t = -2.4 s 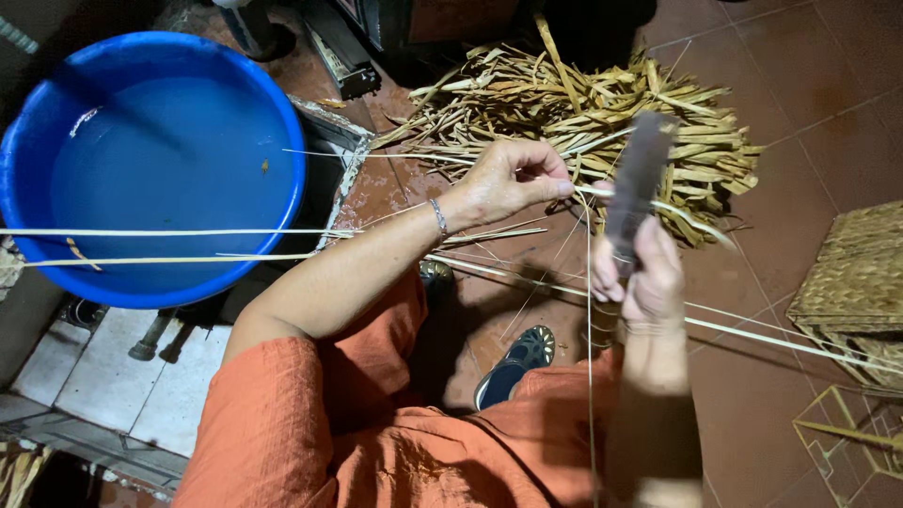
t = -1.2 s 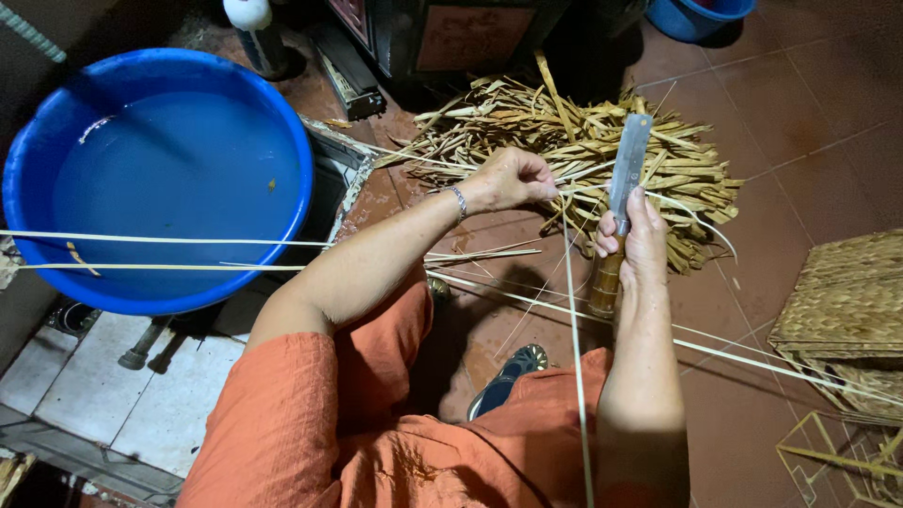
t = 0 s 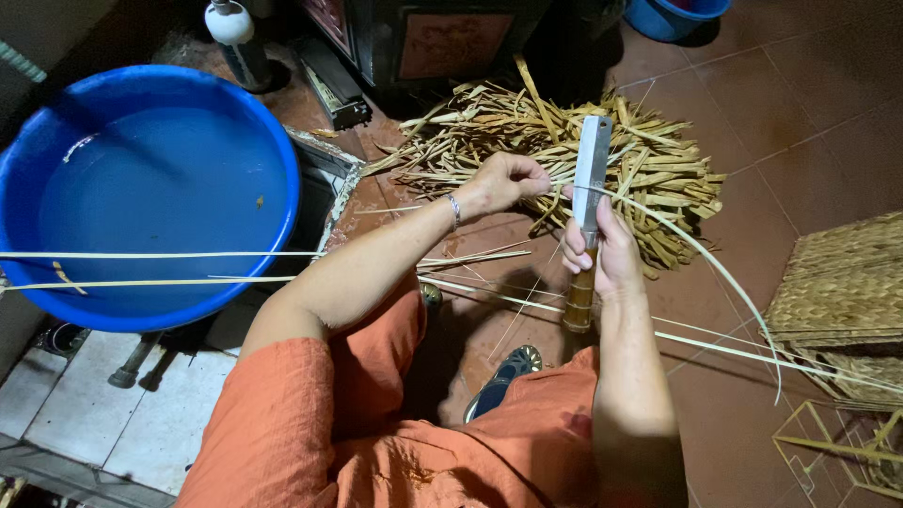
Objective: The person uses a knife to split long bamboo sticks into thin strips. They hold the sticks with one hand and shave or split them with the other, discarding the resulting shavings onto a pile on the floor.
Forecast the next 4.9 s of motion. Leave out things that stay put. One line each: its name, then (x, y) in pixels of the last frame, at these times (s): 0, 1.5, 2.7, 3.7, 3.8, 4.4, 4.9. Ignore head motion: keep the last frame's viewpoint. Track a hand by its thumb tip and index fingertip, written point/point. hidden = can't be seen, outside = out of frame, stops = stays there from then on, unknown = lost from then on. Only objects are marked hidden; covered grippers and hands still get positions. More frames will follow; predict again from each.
wooden-handled knife: (586, 226) (599, 372) (648, 255) (614, 270) (606, 265) (604, 250) (596, 243)
thin bamboo strip: (562, 183) (505, 293) (565, 260) (563, 237) stops
left hand: (548, 187)/(547, 188) (488, 272)/(485, 265) (544, 250)/(534, 243) (532, 224)/(532, 222) (530, 223)/(534, 223) (547, 229)/(542, 218) (544, 240)/(543, 222)
right hand: (609, 195)/(567, 190) (639, 390)/(581, 360) (683, 238)/(649, 241) (642, 263)/(592, 246) (637, 256)/(588, 242) (623, 221)/(588, 218) (611, 213)/(584, 211)

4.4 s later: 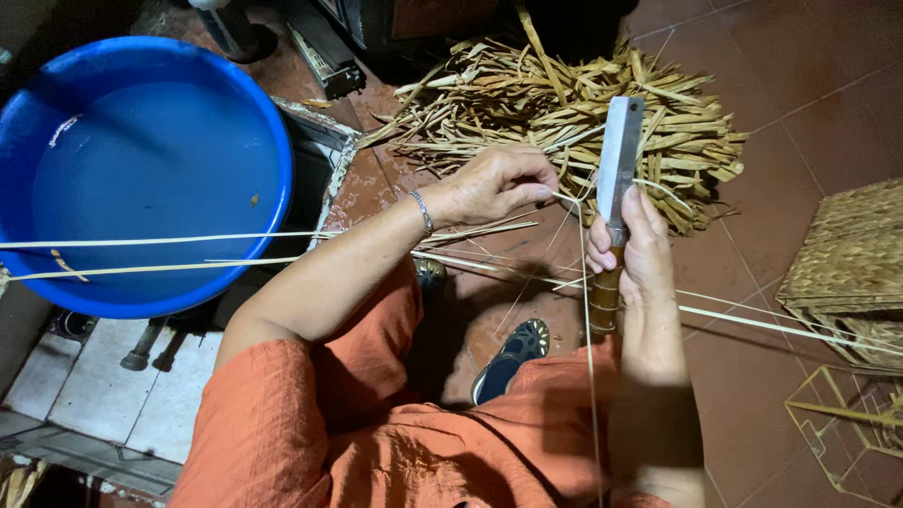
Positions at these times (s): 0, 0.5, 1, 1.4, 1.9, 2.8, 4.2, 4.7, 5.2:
wooden-handled knife: (614, 219) (606, 212) (613, 203) (616, 199) (664, 202) (554, 252) (703, 268) (732, 292) (731, 305)
thin bamboo strip: (571, 199) (566, 204) (558, 198) (559, 189) (554, 168) (547, 155) (704, 273) (711, 288) (636, 262)
left hand: (554, 199)/(549, 188) (551, 211)/(549, 192) (554, 203)/(560, 185) (554, 197)/(552, 191) (537, 167)/(548, 165) (488, 151)/(491, 161) unknown
right hand: (634, 188)/(597, 185) (622, 179)/(593, 178) (630, 172)/(604, 179) (631, 169)/(612, 174) (681, 171)/(662, 174) (575, 214)/(547, 219) (671, 248)/(669, 239) (740, 257)/(732, 252) (728, 272)/(723, 263)

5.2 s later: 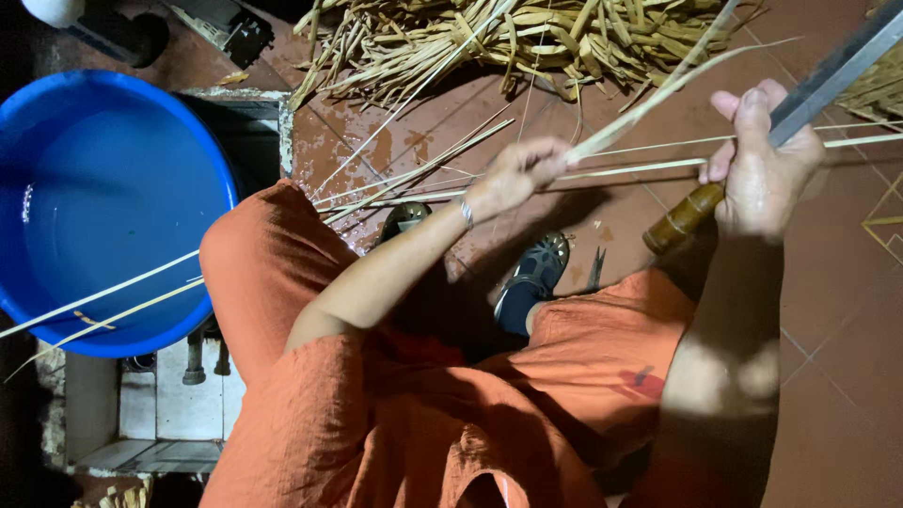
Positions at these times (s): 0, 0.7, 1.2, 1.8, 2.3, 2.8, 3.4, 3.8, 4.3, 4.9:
wooden-handled knife: (769, 137) (746, 185) (764, 198) (773, 220) (768, 232) (765, 226) (708, 215) (694, 168) (702, 97) (617, 91)
thin bamboo strip: (607, 137) (526, 127) (610, 111) (635, 56) (611, 96) (599, 96) outside stops
thin bamboo strip: (409, 102) (409, 102) (409, 102) (409, 102) (409, 102) (409, 102) (435, 79) (403, 20) (397, 27) hidden
left hand: (568, 165)/(575, 166) (532, 146)/(517, 143) (603, 139)/(603, 136) (616, 41)/(608, 17) (588, 132)/(581, 94) (592, 139)/(570, 104) (445, 80)/(435, 71) (444, 23)/(441, 21) (418, 18)/(417, 14) (540, 71)/(534, 54)
right hand: (757, 99)/(750, 90) (708, 168)/(705, 156) (723, 185)/(719, 183) (731, 209)/(723, 201) (728, 222)/(729, 205) (723, 222)/(725, 204) (706, 202)/(689, 196) (714, 132)/(690, 117) (752, 59)/(698, 63) (652, 53)/(601, 54)

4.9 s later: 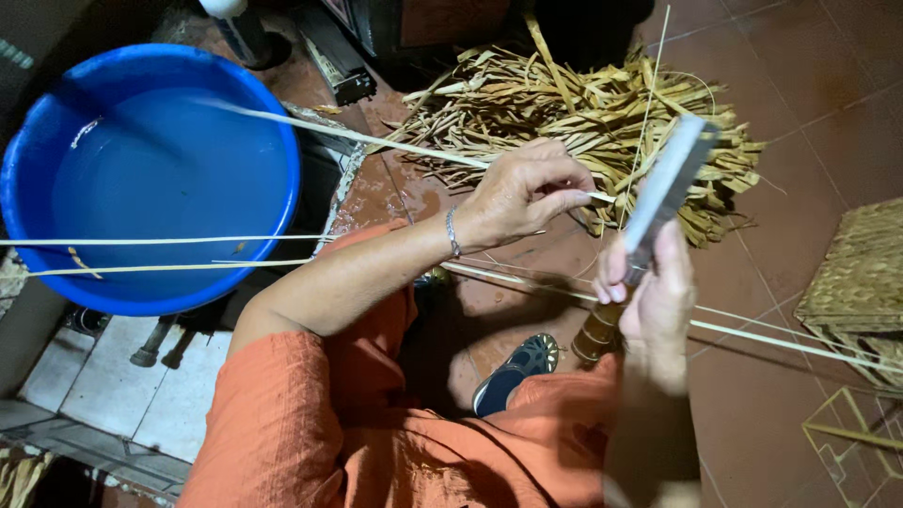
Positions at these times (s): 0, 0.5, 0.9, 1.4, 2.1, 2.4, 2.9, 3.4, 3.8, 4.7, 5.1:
wooden-handled knife: (643, 240) (630, 250) (624, 255) (623, 255) (620, 253) (617, 252) (616, 252) (614, 256) (608, 254) (617, 253) (599, 250)
thin bamboo strip: (451, 158) (450, 176) (443, 167) (442, 172) (443, 172) (439, 176) (440, 189) (424, 171) (420, 165) (418, 166) (419, 172)
left hand: (588, 201)/(588, 187) (592, 207)/(596, 204) (594, 216)/(592, 215) (587, 216)/(583, 215) (585, 213)/(580, 215) (585, 215)/(578, 215) (591, 216)/(582, 219) (594, 223)/(580, 218) (589, 229)/(572, 221) (575, 227)/(559, 218) (573, 234)/(562, 227)
right hand: (680, 222)/(638, 207) (663, 240)/(619, 197) (661, 249)/(607, 209) (659, 252)/(604, 213) (654, 248)/(600, 214) (651, 246)/(598, 215) (655, 242)/(599, 216) (655, 243)/(596, 220) (646, 241)/(591, 224) (656, 246)/(585, 226) (636, 244)/(578, 231)

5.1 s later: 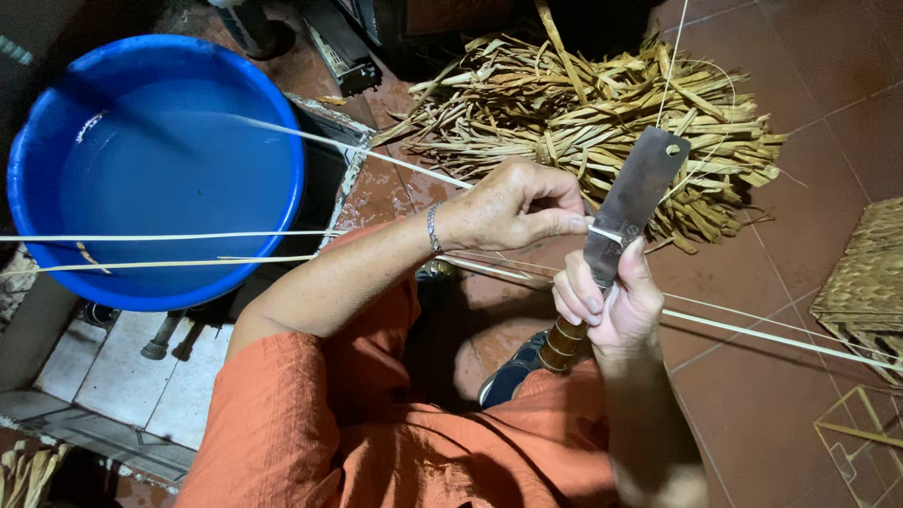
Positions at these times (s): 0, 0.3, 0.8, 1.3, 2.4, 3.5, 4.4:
wooden-handled knife: (608, 247) (612, 239) (616, 241) (614, 266) hidden (642, 256) (610, 210)
thin bamboo strip: (423, 171) (420, 175) (437, 186) (467, 189) (467, 290) (510, 255) (543, 260)
left hand: (582, 231)/(570, 223) (583, 222)/(576, 215) (574, 224)/(565, 226) (566, 261)/(565, 258) (494, 398)/(494, 358) (527, 287)/(509, 275) (558, 236)/(544, 256)
right hand: (646, 241)/(587, 228) (656, 233)/(595, 217) (654, 240)/(584, 214) (645, 277)/(591, 248) (661, 412)/(582, 417) (687, 233)/(623, 230) (636, 172)/(602, 179)

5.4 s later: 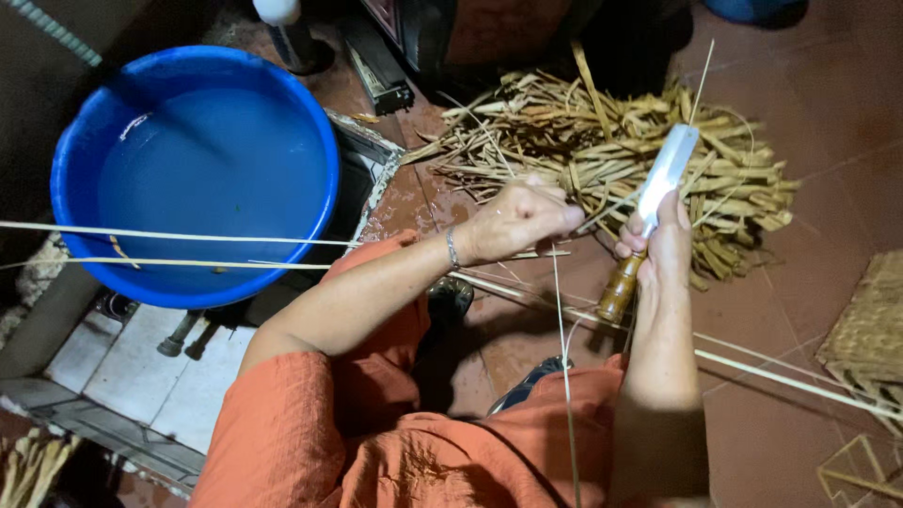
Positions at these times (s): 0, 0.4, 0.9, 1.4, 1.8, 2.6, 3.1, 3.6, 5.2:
wooden-handled knife: (648, 226) (735, 234) (611, 246) (605, 364) (617, 336) (639, 286) (641, 246) (698, 245) (831, 507)
thin bamboo strip: (564, 233) (567, 195) (584, 218) (510, 333) (478, 490) (562, 323) (566, 259) (553, 194) (565, 291)
left hand: (574, 221)/(545, 240) (553, 201)/(556, 209) (575, 218)/(570, 215) (535, 372)/(536, 360) (430, 442)/(461, 452) (553, 302)/(547, 296) (573, 231)/(534, 243) (527, 197)/(565, 187) (494, 268)/(504, 268)
right hand: (679, 188)/(648, 191) (776, 227)/(711, 184) (645, 226)/(593, 210) (645, 359)/(575, 368) (616, 454)/(534, 481) (672, 287)/(603, 277) (679, 213)/(633, 208) (750, 220)/(707, 203) outside

